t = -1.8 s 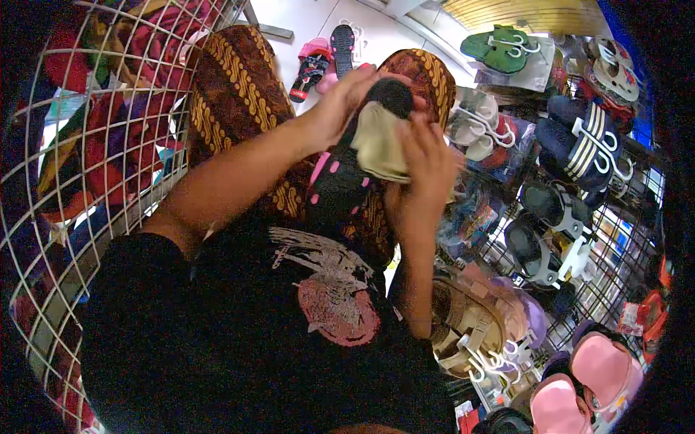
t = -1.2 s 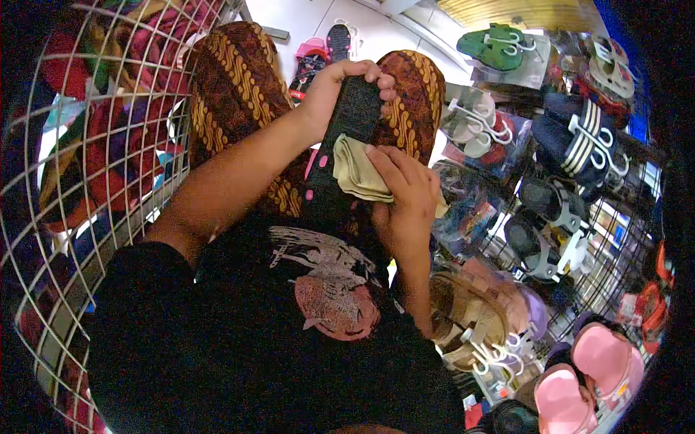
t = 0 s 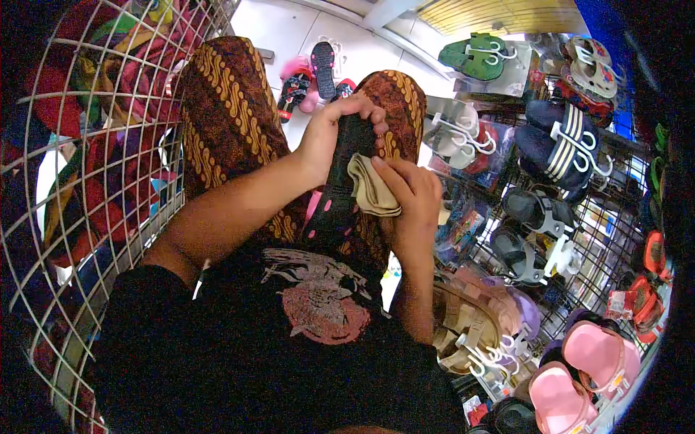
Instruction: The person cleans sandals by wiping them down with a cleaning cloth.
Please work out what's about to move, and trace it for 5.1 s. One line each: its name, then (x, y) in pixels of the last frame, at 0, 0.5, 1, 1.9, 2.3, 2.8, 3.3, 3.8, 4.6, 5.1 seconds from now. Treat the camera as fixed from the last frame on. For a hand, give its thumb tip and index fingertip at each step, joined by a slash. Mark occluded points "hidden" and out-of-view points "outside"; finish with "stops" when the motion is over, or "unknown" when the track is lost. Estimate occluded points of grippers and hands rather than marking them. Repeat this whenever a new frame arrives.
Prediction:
pink slide sandal with black sole: (341, 179) (357, 202) (366, 213) (371, 214) (358, 178) (367, 177) (377, 170) (336, 153) (353, 200) (346, 198)
folded beige cleaning cloth: (372, 187) (392, 201) (400, 231) (404, 234) (397, 205) (406, 203) (408, 199) (407, 199) (408, 190) (408, 189)
left hand: (361, 100)/(361, 114) (375, 129)/(380, 149) (384, 141)/(390, 168) (395, 147)/(396, 169) (378, 105)/(391, 112) (374, 163)/(393, 117) (385, 158)/(409, 127) (349, 99)/(390, 93) (382, 173)/(402, 139) (385, 182)/(403, 147)
right hand: (379, 199)/(378, 158) (390, 210)/(396, 176) (400, 236)/(406, 205) (402, 238)/(410, 206) (394, 207)/(413, 191) (403, 205)/(422, 192) (403, 204)/(425, 187) (401, 204)/(423, 188) (402, 194)/(419, 155) (409, 188)/(433, 154)

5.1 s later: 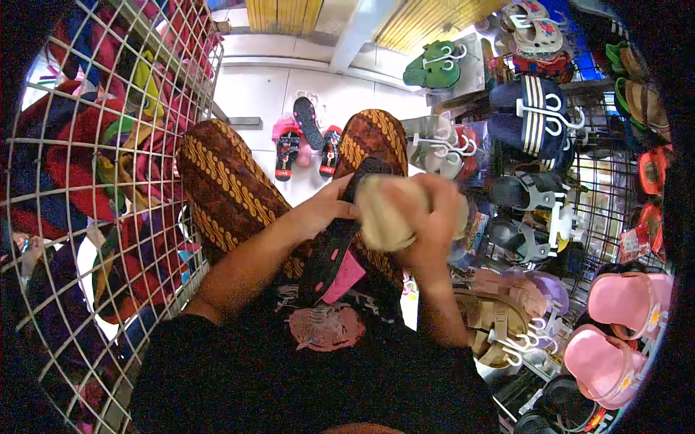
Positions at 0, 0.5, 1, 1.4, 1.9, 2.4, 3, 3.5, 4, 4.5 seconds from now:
pink slide sandal with black sole: (339, 233) (346, 248) (326, 189) (261, 109) (242, 96) (245, 88) (237, 111) (264, 129) stops
folded beige cleaning cloth: (386, 212) (413, 173) (371, 151) (373, 95) (282, 101) (296, 100) (312, 115) (294, 96) (310, 94) (298, 104)
left hand: (365, 212)/(377, 178) (370, 239)/(383, 194) (341, 159)/(313, 124) (250, 87)/(235, 82) (217, 77)/(217, 77) (205, 79)/(214, 78) (202, 75)/(230, 66) (263, 78)/(283, 91) (272, 85)/(288, 95) (272, 81)/(285, 95)
right hand: (389, 211)/(394, 177) (407, 187)/(421, 157) (378, 168)/(384, 132) (378, 109)/(387, 76) (294, 116)/(287, 91) (299, 114)/(308, 86) (302, 99)/(311, 90) (295, 103)/(297, 90) (305, 99)/(314, 86) (298, 94)/(314, 82)

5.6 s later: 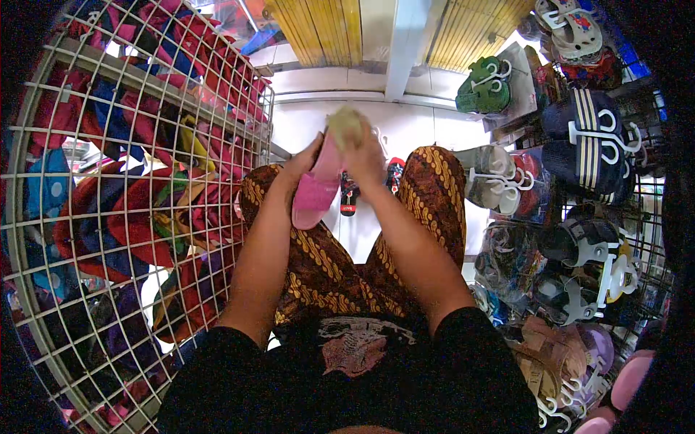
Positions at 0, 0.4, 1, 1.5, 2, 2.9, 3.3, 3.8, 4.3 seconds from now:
pink slide sandal with black sole: (320, 179) (324, 180) (330, 184) (326, 184) (322, 177) (317, 171) (318, 173) (298, 150) (292, 132)
folded beige cleaning cloth: (346, 130) (354, 126) (365, 117) (340, 128) (323, 144) (334, 155) (325, 161) (347, 130) (352, 166)
left hand: (317, 132)/(337, 144) (326, 139)/(343, 157) (335, 139)/(349, 155) (326, 132)/(345, 144) (315, 124)/(336, 136) (307, 122)/(329, 135) (306, 123)/(327, 139) (265, 131)/(289, 124) (264, 120)/(296, 109)
right hand: (347, 128)/(359, 115) (353, 127)/(364, 118) (354, 125)/(370, 114) (343, 132)/(361, 127) (327, 149)/(336, 133) (343, 154)/(336, 142) (335, 159)/(326, 149) (362, 131)/(366, 119) (346, 125)/(335, 151)

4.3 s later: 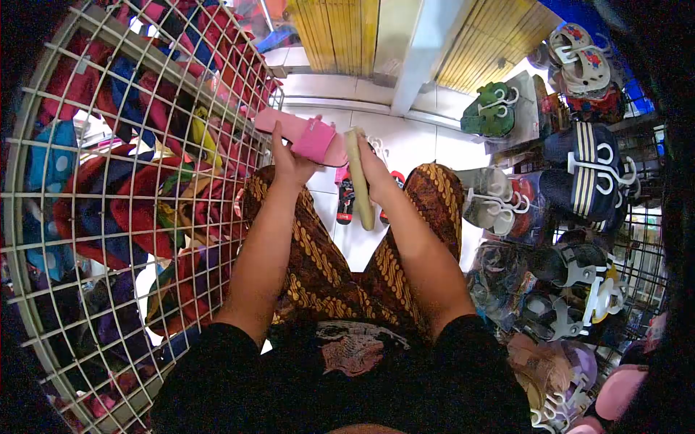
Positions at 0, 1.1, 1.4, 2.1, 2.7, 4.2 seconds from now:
pink slide sandal with black sole: (303, 137) (287, 132) (287, 131) (287, 132) (322, 148) (363, 210)
folded beige cleaning cloth: (358, 176) (352, 184) (351, 185) (351, 182) (363, 154) (433, 230)
left hand: (278, 122)/(310, 114) (293, 127)/(308, 123) (290, 125)/(308, 123) (287, 127)/(304, 124) (329, 145)/(336, 147) (370, 200)/(365, 202)
right hand: (357, 136)/(342, 159) (336, 158)/(346, 167) (333, 162)/(343, 169) (341, 156)/(348, 162) (355, 138)/(370, 135) (441, 249)/(467, 243)

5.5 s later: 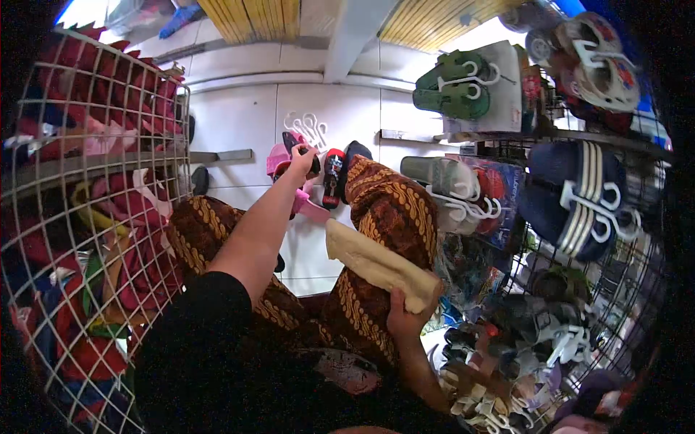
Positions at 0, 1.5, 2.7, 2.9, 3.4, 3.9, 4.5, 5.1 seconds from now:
pink slide sandal with black sole: (301, 153) (326, 364) (269, 301) (233, 266) (217, 255) (269, 289) (295, 422) (328, 405)
folded beige cleaning cloth: (382, 266) (353, 317) (338, 300) (339, 290) (327, 323) (346, 323) (354, 344) (358, 354)
white plastic sandal hanger: hidden (273, 195) (274, 216) (285, 198) hidden hidden hidden hidden
left hand: (318, 150)/(306, 147) (316, 261)/(309, 217) (291, 231)/(290, 201) (258, 206)/(268, 193) (251, 196)/(258, 195) (253, 207)/(294, 206) (295, 306)/(335, 314) (345, 302)/(371, 298)
right hand: (389, 289)/(419, 275) (321, 245)/(315, 274) (304, 245)/(295, 238) (312, 227)/(305, 225) (307, 314)/(312, 287) (338, 331)/(325, 305) (364, 356)/(355, 333) (369, 371)/(361, 347)

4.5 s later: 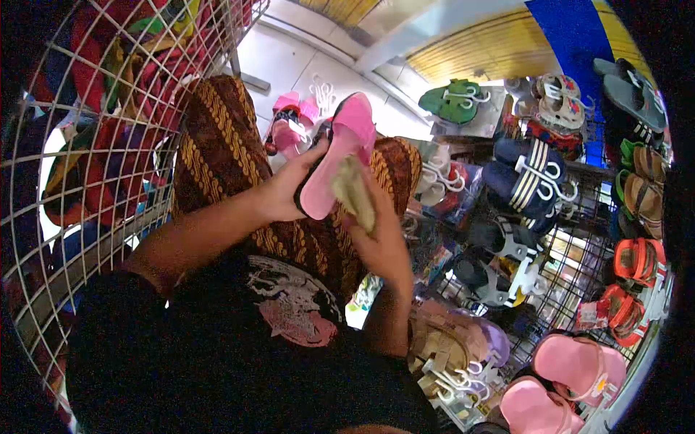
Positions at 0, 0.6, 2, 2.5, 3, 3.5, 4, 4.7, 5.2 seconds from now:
pink slide sandal with black sole: (338, 155) (350, 195) (354, 194) (353, 184) (324, 182) (327, 182) (324, 186) (325, 187) (334, 182)
folded beige cleaning cloth: (354, 192) (332, 236) (354, 222) (344, 229) (322, 236) (307, 235) (339, 233) (358, 240) (335, 242)
left hand: (323, 132)/(353, 151) (341, 177)/(355, 196) (341, 187)/(351, 185) (316, 154)/(348, 157) (314, 127)/(353, 146) (317, 126)/(354, 148) (317, 126)/(349, 148) (320, 121)/(348, 147) (336, 140)/(340, 146)
right hand: (352, 219)/(365, 171) (333, 267)/(343, 223) (346, 250)/(371, 209) (340, 258)/(354, 220) (332, 260)/(331, 227) (321, 259)/(317, 225) (342, 260)/(341, 227) (354, 271)/(363, 233) (344, 278)/(337, 233)

